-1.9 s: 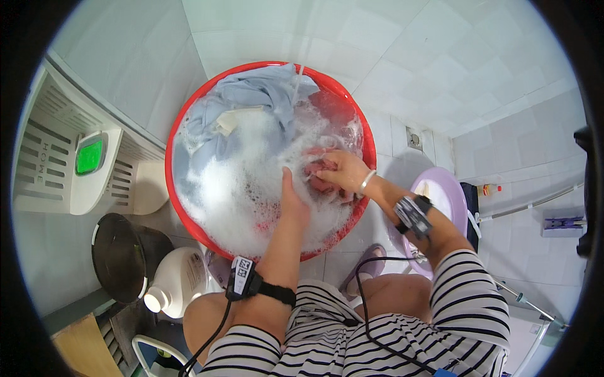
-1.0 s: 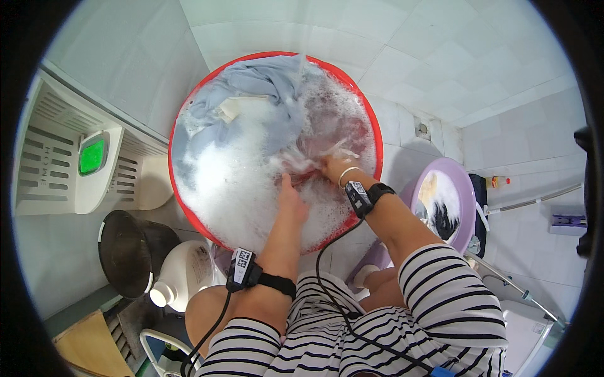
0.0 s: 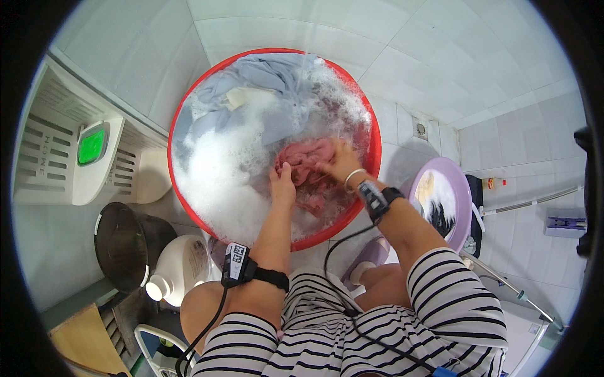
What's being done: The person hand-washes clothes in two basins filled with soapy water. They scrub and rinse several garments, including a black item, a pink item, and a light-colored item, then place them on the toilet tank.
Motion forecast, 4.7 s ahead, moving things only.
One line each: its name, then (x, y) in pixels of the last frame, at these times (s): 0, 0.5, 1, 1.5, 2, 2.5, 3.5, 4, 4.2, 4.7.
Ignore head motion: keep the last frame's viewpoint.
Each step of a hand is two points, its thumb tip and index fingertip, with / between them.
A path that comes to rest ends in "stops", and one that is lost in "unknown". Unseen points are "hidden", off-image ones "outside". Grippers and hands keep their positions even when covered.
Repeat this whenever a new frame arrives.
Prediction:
pink patterned garment: (308, 166) (295, 180) (324, 175) (316, 196) (334, 188) (318, 200) (289, 173) (306, 181) (315, 158) (319, 165)
left hand: (283, 162)/(277, 168) (264, 156)/(302, 152) (302, 155)/(297, 149) (284, 163)/(289, 165) (326, 165)/(329, 160) (261, 175)/(244, 167) (279, 203)/(274, 191) (260, 181)/(252, 184) (245, 117)/(237, 112) (372, 102)/(340, 118)
right hand: (323, 164)/(335, 135) (303, 203)/(308, 192) (334, 145)/(339, 142) (321, 168)/(325, 170) (343, 136)/(353, 136) (394, 160)/(392, 153) (328, 188)/(325, 178) (357, 155)/(357, 148) (408, 92)/(405, 84) (332, 99)/(345, 68)

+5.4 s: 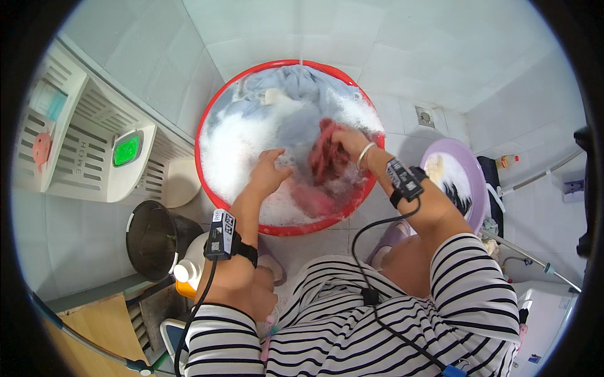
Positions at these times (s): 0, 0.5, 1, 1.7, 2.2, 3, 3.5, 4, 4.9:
pink patterned garment: (327, 153) (333, 89) (335, 105) (333, 133) (327, 140) (310, 171) (498, 228) (537, 344) (525, 335)
left hand: (291, 170)/(279, 148) (287, 93)/(281, 83) (314, 92)/(313, 86) (332, 129)/(345, 102) (337, 164)/(364, 147) (344, 235)/(348, 228) (430, 175)/(412, 163) (383, 189)/(377, 177) (297, 166)/(301, 167)
right hand: (332, 140)/(325, 139) (400, 81)/(378, 68) (393, 99)/(365, 90) (340, 125)/(336, 109) (341, 106)/(325, 108) (322, 168)/(321, 159) (506, 177)/(500, 174) (537, 334)/(543, 330) (345, 156)/(344, 128)

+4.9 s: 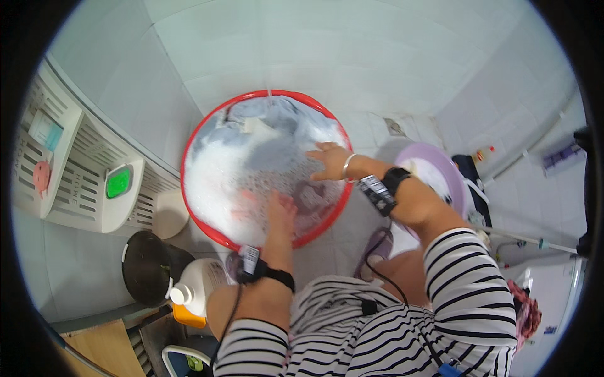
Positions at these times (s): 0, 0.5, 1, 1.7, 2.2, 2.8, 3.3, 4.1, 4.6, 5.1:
light blue garment with cream collar: (272, 127) (269, 137) (279, 156) (289, 177) (288, 177) (291, 181) (287, 178) (289, 194) (293, 155) (294, 84)
left hand: (274, 191)/(279, 191) (262, 184)/(265, 186) (255, 176)/(276, 167) (269, 191)/(272, 201) (265, 173)/(284, 169) (262, 189)/(266, 191) (260, 174)/(281, 173) (267, 187)/(275, 193) (281, 192)/(276, 198) (281, 186)/(284, 189)
right hand: (316, 175)/(313, 150) (296, 178)/(299, 168) (275, 202)/(276, 196) (293, 190)/(298, 181) (269, 195)/(274, 196) (309, 180)/(301, 162) (284, 196)/(284, 190) (302, 184)/(297, 166) (319, 87)/(316, 76) outside

